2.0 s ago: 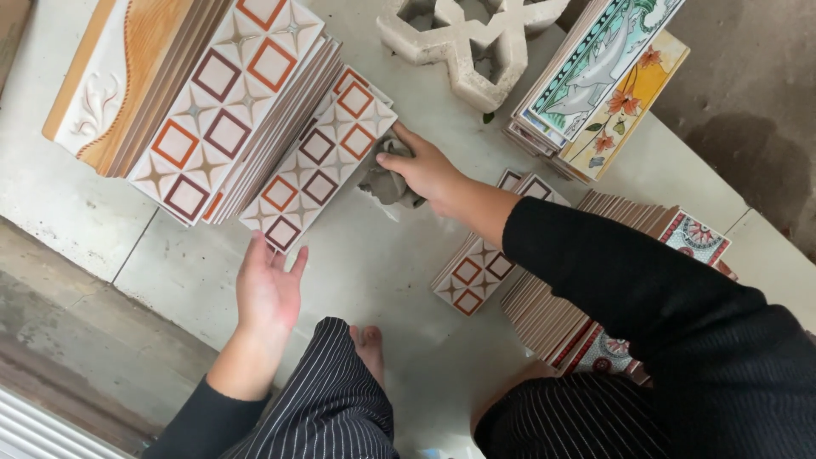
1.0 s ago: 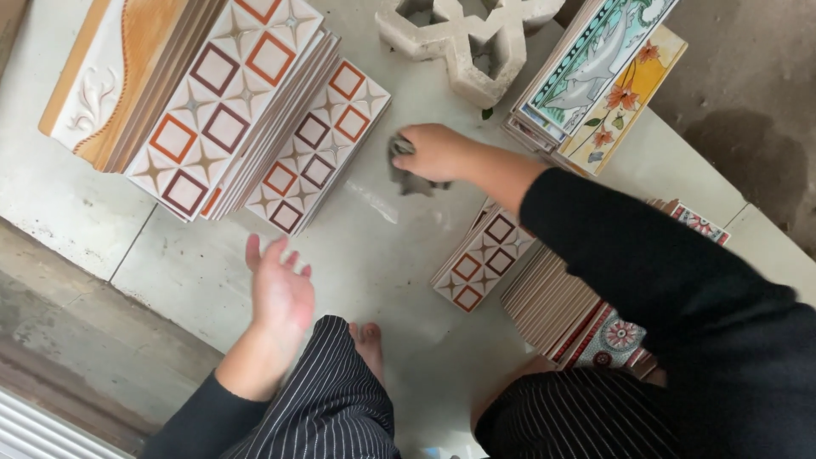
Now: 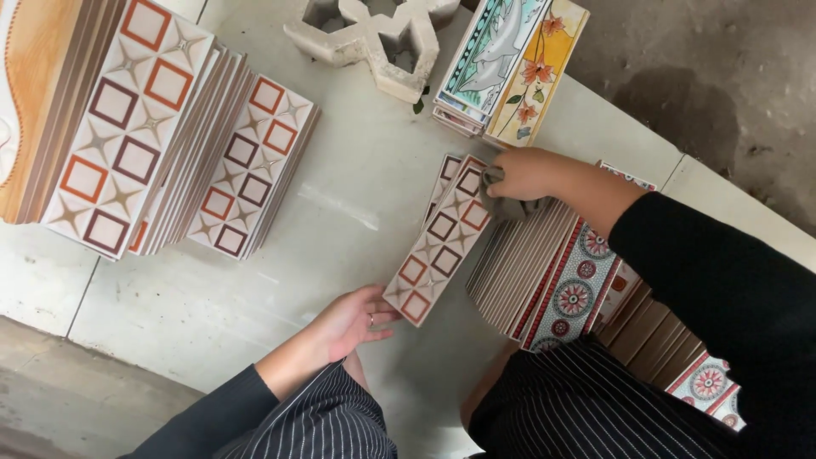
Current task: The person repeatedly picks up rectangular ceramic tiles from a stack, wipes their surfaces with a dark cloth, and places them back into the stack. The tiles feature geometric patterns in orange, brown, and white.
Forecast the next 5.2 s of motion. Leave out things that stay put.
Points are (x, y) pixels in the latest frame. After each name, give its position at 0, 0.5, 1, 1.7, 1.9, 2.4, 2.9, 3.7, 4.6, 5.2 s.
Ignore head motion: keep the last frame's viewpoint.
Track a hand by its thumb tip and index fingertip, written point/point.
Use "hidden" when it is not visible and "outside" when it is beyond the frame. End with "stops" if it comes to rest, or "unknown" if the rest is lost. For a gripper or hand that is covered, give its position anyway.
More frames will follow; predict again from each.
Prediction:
dark gray cloth: (510, 199) (485, 190) (465, 117) (584, 45) (448, 206) (490, 157) (531, 109) (518, 67) (435, 256) (456, 243)
tile with orange and brown squares: (440, 240) (412, 250) (420, 183) (568, 202) (542, 165) (562, 178) (532, 204) (524, 170) (506, 139) (495, 134)
left hand: (382, 286)/(396, 294) (358, 268)/(399, 273) (338, 212)/(396, 214) (441, 214)/(500, 234) (407, 197)/(472, 210) (489, 274)/(483, 234) (478, 284)/(473, 221) (415, 221)/(466, 233) (384, 180)/(466, 228) (384, 199)/(445, 201)
right hand: (482, 191)/(497, 170) (460, 179)/(471, 158) (453, 122)/(453, 70) (566, 82)/(574, 42) (443, 257)/(435, 211) (470, 226)/(446, 191) (528, 117)/(521, 82) (521, 125)/(496, 107) (457, 326)/(425, 323) (484, 283)/(468, 300)

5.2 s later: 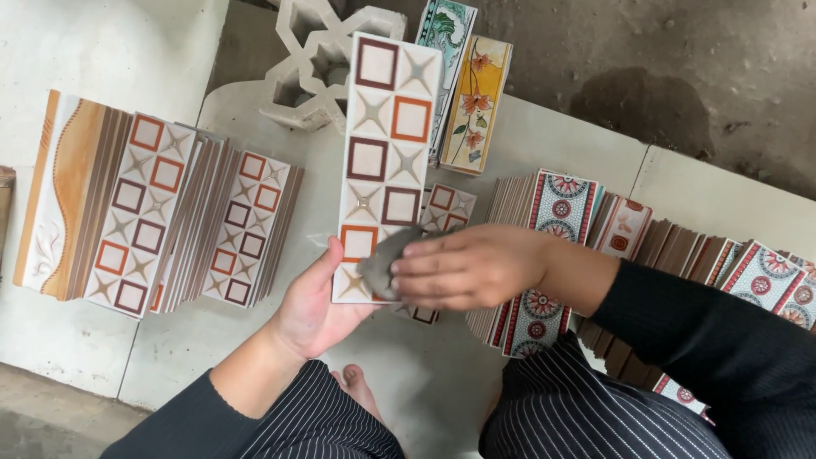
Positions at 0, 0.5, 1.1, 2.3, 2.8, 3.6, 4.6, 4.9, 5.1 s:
dark gray cloth: (389, 261) (447, 144) (449, 162) (357, 168) (310, 181) (304, 164) (483, 224) stops
tile with orange and brown squares: (386, 170) (406, 202) (400, 226) (289, 221) (244, 231) stops
tile with orange and brown squares: (441, 223) (441, 223) (441, 223) (441, 223) (441, 223) (441, 223) (441, 223) (394, 249) (393, 250)
left hand: (334, 235)/(392, 228) (352, 244)/(406, 242) (350, 248)/(399, 257) (234, 303)/(255, 306) (227, 318)/(224, 309) (225, 306)/(216, 304) (349, 319)/(362, 321) (387, 299)/(398, 315) (381, 297)/(394, 318)
right hand: (421, 292)/(403, 307) (475, 166)/(456, 168) (464, 189)/(449, 190) (324, 152)/(336, 138) (282, 159)/(284, 154) (291, 141)/(281, 142) (467, 204)/(477, 203) (467, 212)/(477, 210) (464, 208)/(471, 197)

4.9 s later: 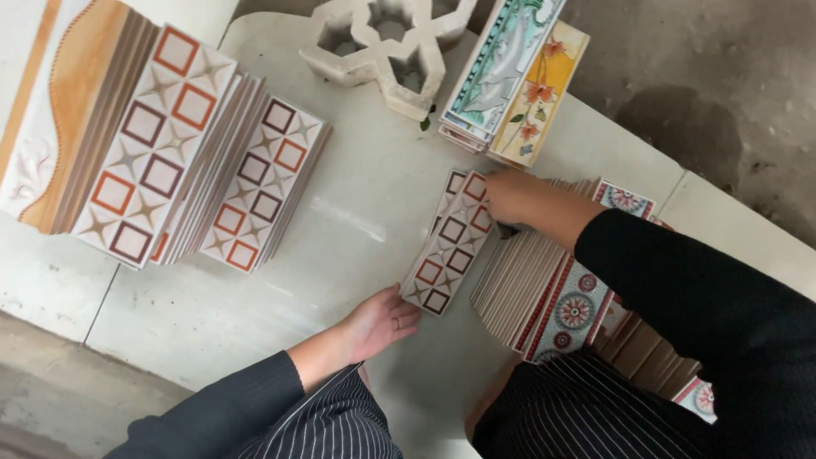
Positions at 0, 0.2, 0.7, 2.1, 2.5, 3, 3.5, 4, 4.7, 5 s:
dark gray cloth: (507, 228) (506, 225) (516, 208) (410, 186) (427, 154) (372, 272) (344, 279) (422, 152) (404, 180) (393, 242)
tile with orange and brown squares: (450, 244) (452, 248) (427, 254) (410, 218) (408, 229) (401, 207) (360, 195) (395, 227) (402, 229) (404, 233)
left hand: (400, 284)/(403, 300) (395, 282)/(399, 303) (367, 275)/(413, 280) (378, 289)/(386, 246) (349, 274)/(408, 270) (339, 265)/(395, 261) (311, 252)/(380, 249) (343, 265)/(402, 266) (345, 276)/(406, 275) (344, 279)/(403, 280)
right hand: (490, 206)/(499, 206) (492, 202)/(498, 192) (474, 191)/(480, 192) (427, 188)/(407, 191) (432, 160)/(418, 149) (386, 296)/(379, 282) (351, 311)/(340, 295) (424, 190)/(417, 183) (397, 207)/(414, 202) (400, 268)/(406, 256)

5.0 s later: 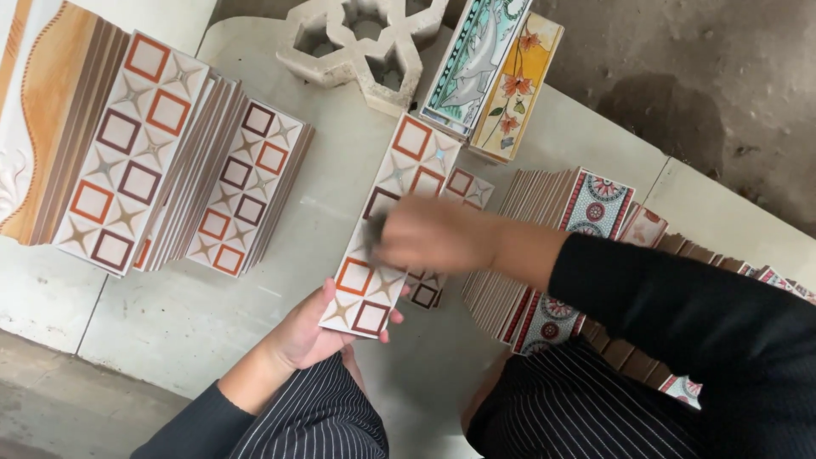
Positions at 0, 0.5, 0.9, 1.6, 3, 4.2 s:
dark gray cloth: (376, 233) (415, 186) (443, 152) (427, 149) (347, 273) (294, 112)
tile with orange and brown squares: (390, 226) (403, 244) (405, 246) (373, 229) (379, 218) (252, 201)
left hand: (330, 274)/(391, 273) (349, 290)/(400, 287) (355, 294)/(404, 283) (314, 264)/(378, 268) (314, 272)/(370, 272) (182, 280)/(202, 278)
right hand: (383, 259)/(391, 248) (390, 287)/(354, 278) (422, 165)/(424, 135) (418, 152)/(406, 133) (362, 278)/(319, 278) (299, 92)/(301, 90)

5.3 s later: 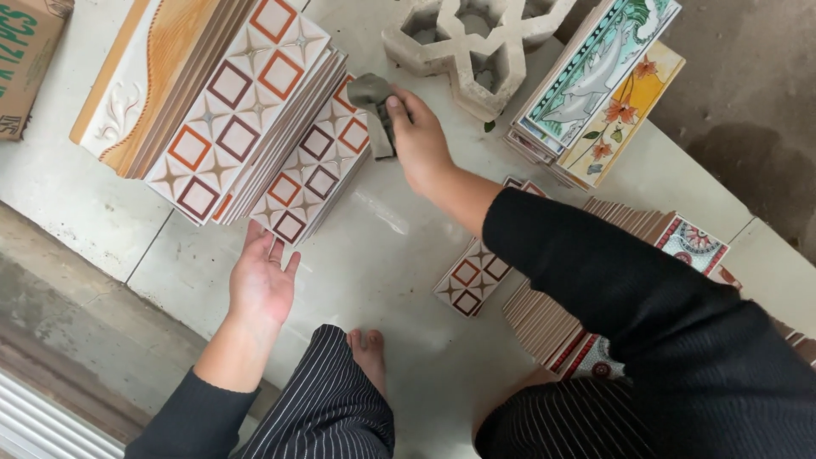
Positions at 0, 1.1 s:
dark gray cloth: (375, 108) (512, 229)
left hand: (267, 235)/(251, 226) (430, 292)/(430, 306)
right hand: (389, 91)/(388, 84) (536, 217)/(533, 208)

